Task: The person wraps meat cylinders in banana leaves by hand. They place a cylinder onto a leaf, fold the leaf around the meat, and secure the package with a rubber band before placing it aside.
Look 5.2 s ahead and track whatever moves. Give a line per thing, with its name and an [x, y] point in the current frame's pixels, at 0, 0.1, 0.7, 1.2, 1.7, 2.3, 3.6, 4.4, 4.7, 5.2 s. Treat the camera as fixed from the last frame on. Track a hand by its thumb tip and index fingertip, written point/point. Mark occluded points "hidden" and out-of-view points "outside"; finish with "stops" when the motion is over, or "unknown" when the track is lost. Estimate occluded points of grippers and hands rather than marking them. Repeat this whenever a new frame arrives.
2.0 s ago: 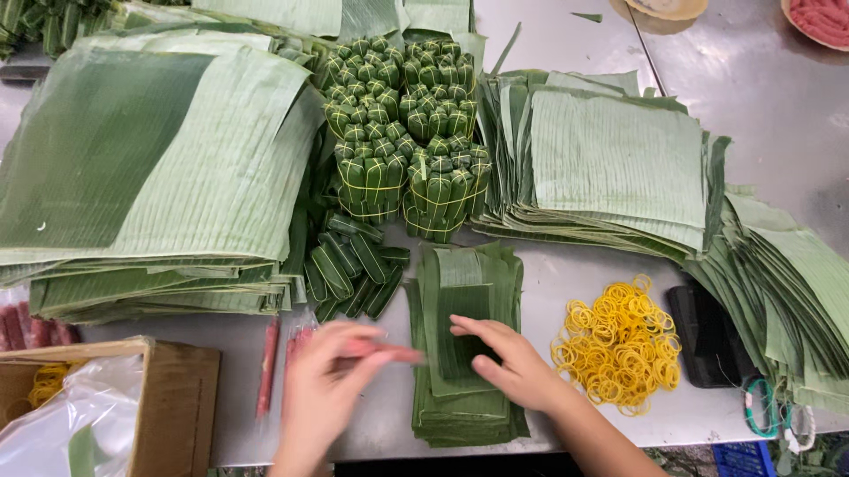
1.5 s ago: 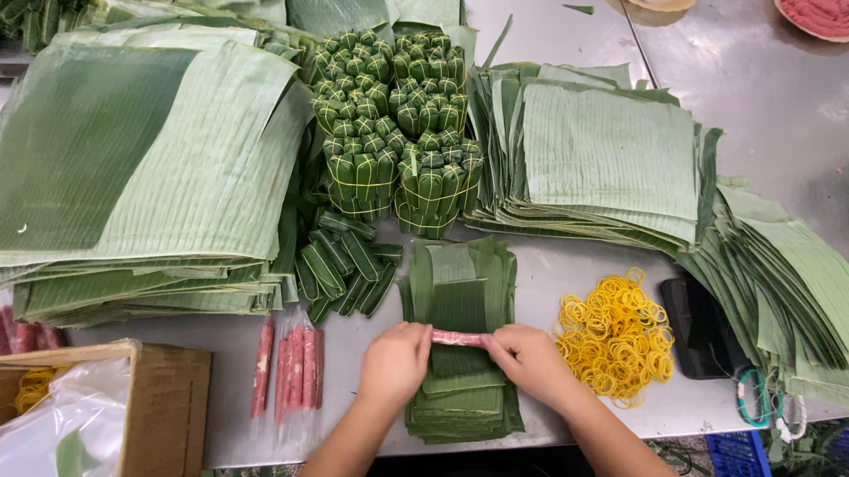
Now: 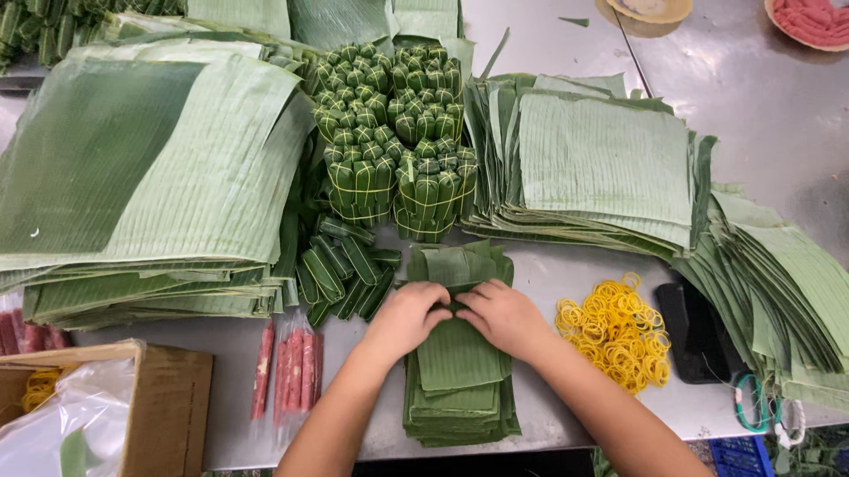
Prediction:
banana leaf wrapper packet: [452, 303] [451, 289] [449, 346] [451, 342] [456, 324] [454, 299] [475, 320] [473, 344] [476, 340] [496, 338]
left hand: [449, 315]/[444, 300] [446, 299]/[440, 288] [440, 395]/[436, 380] [449, 342]/[444, 330] [453, 329]/[448, 318] [447, 313]/[447, 291] [465, 349]/[466, 277] [465, 347]/[494, 311] [476, 345]/[502, 316] [487, 369]/[505, 312]
right hand: [463, 317]/[460, 297] [463, 304]/[458, 290] [464, 361]/[458, 336] [460, 367]/[460, 339] [464, 342]/[464, 321] [465, 313]/[465, 287] [484, 371]/[483, 295] [473, 349]/[464, 337] [466, 352]/[464, 328] [517, 319]/[513, 312]

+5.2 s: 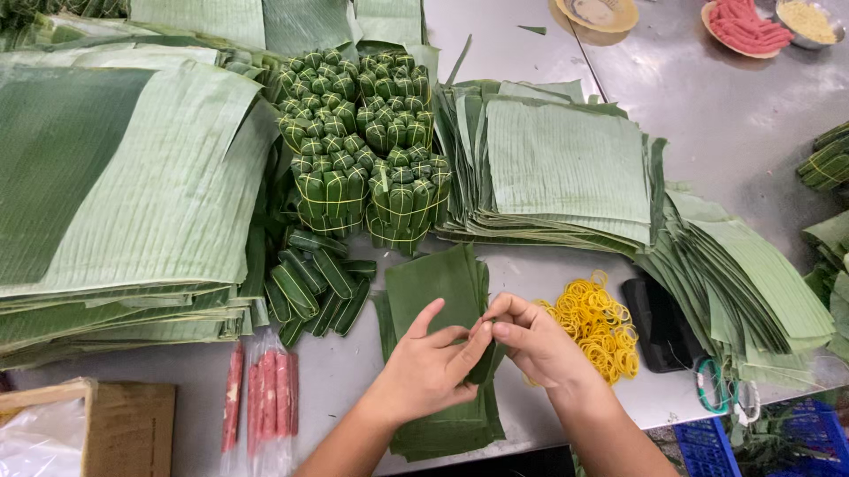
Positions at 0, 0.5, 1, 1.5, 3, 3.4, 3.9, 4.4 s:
banana leaf wrapper packet: [483, 350] [457, 351] [468, 360] [424, 314] [448, 321] [454, 396] [299, 247] [293, 249]
pale banana leaf sheet: [568, 167] [568, 167] [568, 167] [568, 167] [568, 167] [568, 167] [589, 182] [555, 126]
yellow rubber band: hidden hidden hidden [448, 317] [466, 333] [455, 395] hidden hidden
left hand: [474, 380]/[491, 323] [479, 398]/[458, 305] [479, 410]/[470, 315] [411, 351]/[436, 283] [470, 366]/[428, 286] [445, 444]/[462, 333] [331, 299]/[305, 260] [396, 323]/[401, 279]
right hand: [499, 328]/[495, 321] [524, 299]/[525, 293] [546, 314]/[546, 306] [460, 325]/[461, 320] [464, 359]/[454, 323] [485, 343]/[482, 353] [527, 206]/[542, 198] [593, 272]/[610, 256]

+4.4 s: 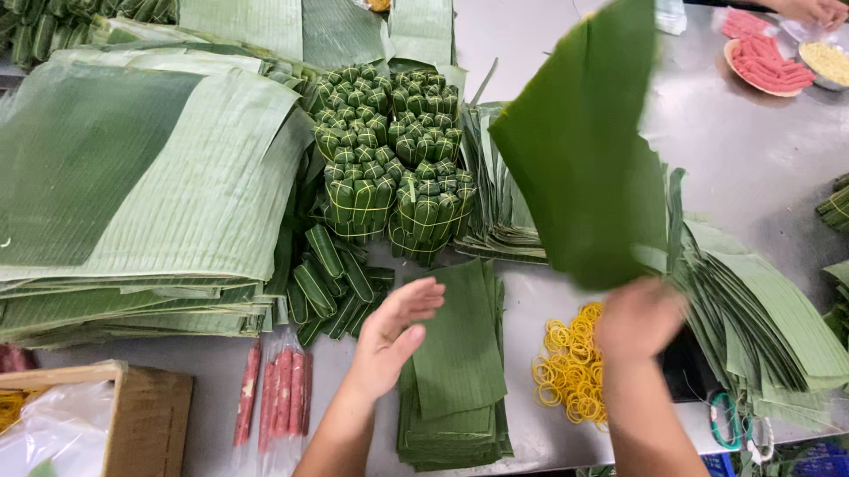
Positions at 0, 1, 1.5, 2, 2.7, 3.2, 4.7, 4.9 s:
pale banana leaf sheet: [584, 146] [534, 222] [438, 263] [559, 270] [747, 403] [751, 290] hidden hidden
torn banana leaf strips: hidden [291, 275] [327, 279] [363, 283] [319, 275] [359, 249] [453, 287] [453, 287]
left hand: [420, 326]/[426, 283] [313, 289]/[324, 272] [409, 303]/[418, 291] [359, 286]/[385, 268] [334, 279]/[331, 275] [416, 306]/[405, 283] [492, 432]/[490, 416] [448, 414]/[442, 401]
right hand: [614, 288]/[632, 273] [552, 355]/[551, 361] [511, 312]/[499, 317] [546, 313]/[531, 307] [570, 398]/[569, 411] [568, 389]/[556, 393] [488, 403]/[497, 390] [487, 396]/[479, 378]

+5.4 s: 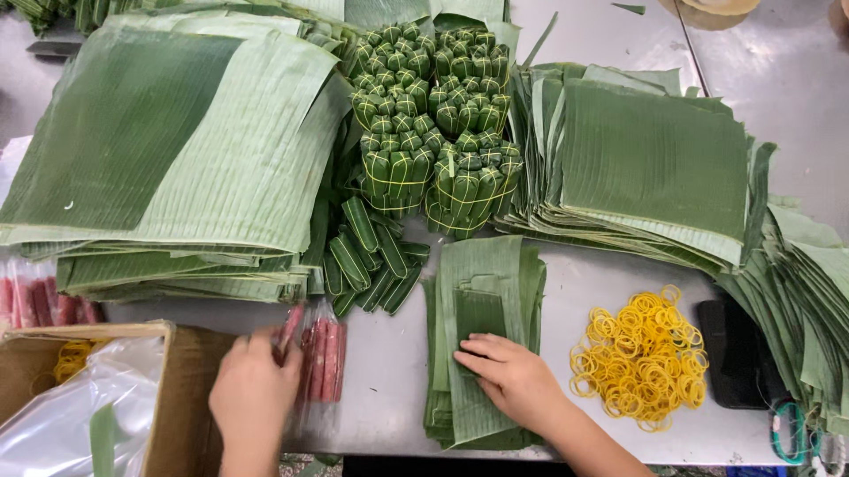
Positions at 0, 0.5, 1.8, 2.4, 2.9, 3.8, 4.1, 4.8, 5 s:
pink meat cylinder: [289, 331] [461, 337] hidden hidden hidden hidden hidden hidden hidden
banana leaf wrapper packet: [480, 321] [480, 321] [487, 347] [489, 325] [494, 354] [490, 329] [489, 321] [480, 295] [487, 277]
left hand: [289, 343]/[272, 338] [455, 339]/[462, 326] [476, 355]/[474, 338] [483, 360]/[481, 346] [484, 374]/[483, 364] [485, 333]/[485, 323] [485, 334]/[483, 317] [476, 314]/[471, 284] [481, 299]/[477, 269]
right hand: [481, 378]/[459, 356] [493, 367]/[483, 339] [495, 365]/[490, 338] [499, 351]/[496, 329] [514, 381]/[508, 355] [497, 351]/[500, 331] [497, 337]/[498, 315] [510, 320]/[495, 289] [497, 301]/[497, 269]

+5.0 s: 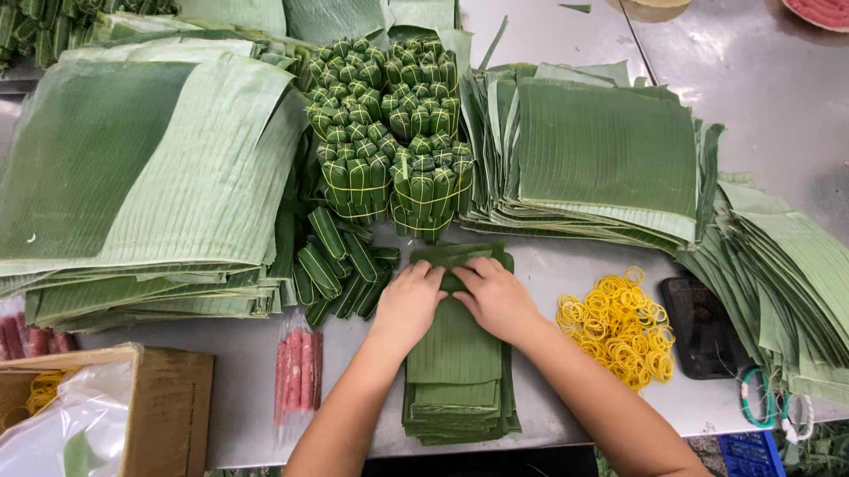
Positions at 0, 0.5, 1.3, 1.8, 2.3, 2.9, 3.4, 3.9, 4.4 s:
banana leaf wrapper packet: [450, 276] [460, 335] [472, 314] [465, 334] [464, 314] [504, 340] [460, 303] [477, 321] [461, 318]
yellow rubber band: hidden hidden hidden hidden hidden hidden hidden [636, 286] [488, 304]
left hand: [445, 297]/[439, 268] [483, 338]/[480, 310] [468, 364]/[467, 272] [453, 340]/[483, 293] [476, 352]/[483, 296] [499, 383]/[499, 295] [474, 350]/[446, 264] [483, 371]/[472, 282] [456, 364]/[468, 282]
right hand: [459, 297]/[456, 266] [480, 322]/[467, 291] [487, 355]/[482, 289] [461, 349]/[454, 324] [478, 326]/[476, 296] [509, 305]/[506, 309] [629, 278]/[636, 269] [618, 279]/[625, 277] [504, 311]/[502, 308]

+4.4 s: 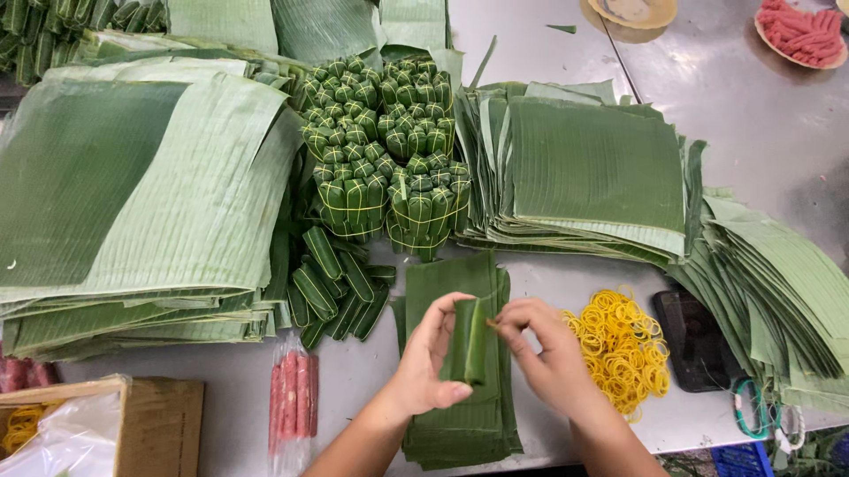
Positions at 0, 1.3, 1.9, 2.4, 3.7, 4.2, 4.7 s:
banana leaf wrapper packet: [470, 341] [439, 300] [481, 333] [463, 356] [328, 288] stops
green banana leaf sheet: [597, 166] [597, 166] [597, 166] [597, 166] [507, 225] [624, 233] [471, 270]
torn banana leaf strips: hidden hidden hidden hidden hidden [264, 293] [351, 244]
yellow rubber band: [492, 322] [473, 335] [472, 339] hidden hidden hidden hidden
left hand: [465, 388]/[472, 300] [461, 331]/[410, 273] [501, 387]/[476, 294] [452, 408]/[447, 314] [380, 282]/[422, 261] [312, 284]/[312, 269] [415, 300]/[424, 283]
right hand: [508, 329]/[507, 326] [529, 374]/[503, 346] [491, 371]/[481, 325] [524, 297]/[518, 288] [580, 304]/[582, 279] [627, 287]/[601, 299] [538, 319]/[530, 319]

